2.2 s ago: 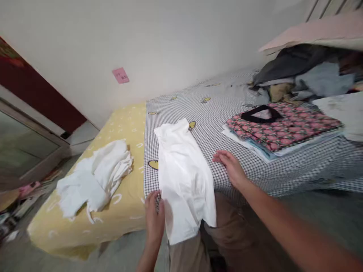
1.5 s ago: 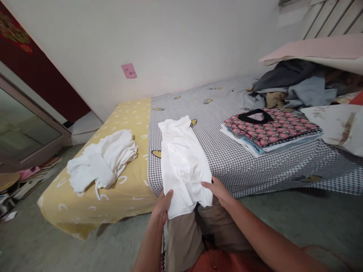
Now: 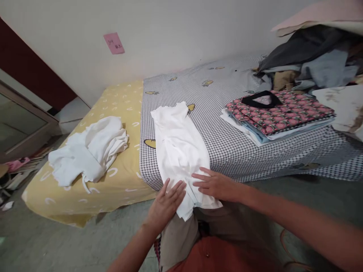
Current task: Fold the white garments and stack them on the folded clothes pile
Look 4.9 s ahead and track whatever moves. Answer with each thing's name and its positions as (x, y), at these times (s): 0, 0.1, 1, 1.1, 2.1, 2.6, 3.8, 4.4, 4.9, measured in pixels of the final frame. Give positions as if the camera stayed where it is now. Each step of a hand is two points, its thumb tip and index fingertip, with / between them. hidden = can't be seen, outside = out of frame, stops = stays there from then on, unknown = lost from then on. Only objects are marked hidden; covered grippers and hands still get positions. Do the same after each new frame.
white shirt: (183, 157) (180, 158) (178, 144) (178, 144) (175, 138) (176, 138) (178, 138) (176, 138) (174, 134)
left hand: (177, 202)/(191, 194) (179, 203)/(189, 197) (160, 144)/(159, 143) (158, 142)/(157, 143) (170, 142)/(171, 134) (171, 143)/(169, 135) (168, 144)/(168, 135) (170, 142)/(167, 135) (170, 142)/(167, 135)

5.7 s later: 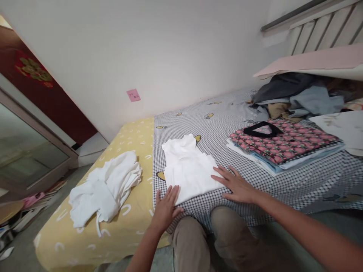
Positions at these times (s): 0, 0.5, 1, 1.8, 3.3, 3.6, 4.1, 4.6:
white shirt: (188, 170) (188, 168) (191, 178) (190, 174) (185, 172) (186, 174) (184, 176) (187, 175)
left hand: (179, 208)/(179, 189) (171, 197)/(180, 186) (174, 208)/(179, 206) (165, 152)/(172, 160) (187, 169)/(185, 162) (188, 168)/(185, 161) (171, 176)/(171, 169) (170, 178)/(169, 170)
right hand: (223, 193)/(212, 176) (217, 181)/(206, 174) (222, 190)/(218, 192) (194, 150)/(195, 152) (190, 163)/(188, 156) (191, 164)/(190, 156) (193, 164)/(191, 157) (196, 162)/(196, 154)

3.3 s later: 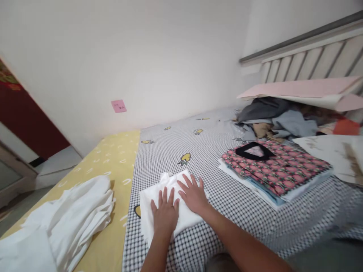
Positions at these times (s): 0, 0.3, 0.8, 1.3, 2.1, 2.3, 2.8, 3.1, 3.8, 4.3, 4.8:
white shirt: (173, 204) (175, 206) (171, 210) (174, 209) (172, 210) (171, 208) (161, 202) (160, 178) (193, 203) stops
left hand: (176, 200)/(173, 189) (177, 199)/(173, 188) (155, 212)/(156, 200) (154, 215)/(153, 202) (154, 215)/(153, 203) (153, 214)/(152, 202) (134, 216)/(133, 205) (138, 214)/(140, 208) (140, 212)/(141, 209) stops
right hand: (179, 192)/(177, 181) (180, 192)/(180, 181) (183, 192)/(181, 182) (187, 190)/(186, 178) (187, 221)/(166, 212) (181, 219)/(168, 211) (168, 191)/(160, 187) (174, 175)/(169, 166) (221, 227)/(208, 223) (238, 206)/(238, 189) (180, 211)/(177, 195)

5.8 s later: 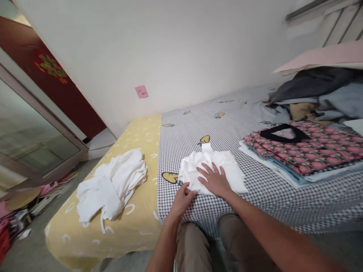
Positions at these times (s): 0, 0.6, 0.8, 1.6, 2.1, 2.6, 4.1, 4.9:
left hand: (196, 188)/(193, 187) (188, 190)/(190, 197) (183, 193)/(183, 198) (197, 172)/(195, 163) (199, 172)/(196, 164) (200, 173)/(196, 164) (197, 174)/(195, 164) (178, 166)/(180, 161)
right hand: (199, 178)/(197, 168) (198, 176)/(197, 167) (198, 176)/(197, 167) (200, 174)/(198, 162) (224, 176)/(221, 166) (238, 158)/(231, 157) (206, 167)/(202, 159) (207, 173)/(204, 163)

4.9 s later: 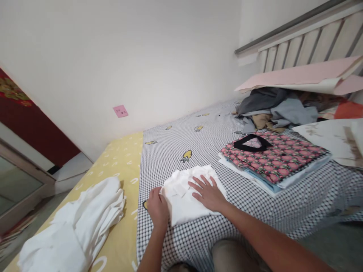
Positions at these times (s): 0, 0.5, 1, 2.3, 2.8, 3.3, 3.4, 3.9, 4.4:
white shirt: (192, 193) (192, 192) (196, 193) (195, 192) (197, 194) (204, 217) (203, 218) (215, 236) (218, 220)
left hand: (160, 192)/(163, 185) (182, 202)/(179, 191) (171, 202)/(170, 193) (179, 211)/(181, 214) (184, 207)/(179, 223) (193, 246)/(196, 271) (192, 253)/outside (179, 249)/(200, 241) (209, 220)/(197, 207)
right hand: (193, 194)/(188, 183) (192, 193)/(188, 182) (208, 176)/(205, 170) (228, 234)/(224, 227) (217, 231)/(208, 216) (218, 212)/(205, 208) (213, 217)/(205, 212) (228, 236)/(221, 226) (241, 224)/(228, 213)

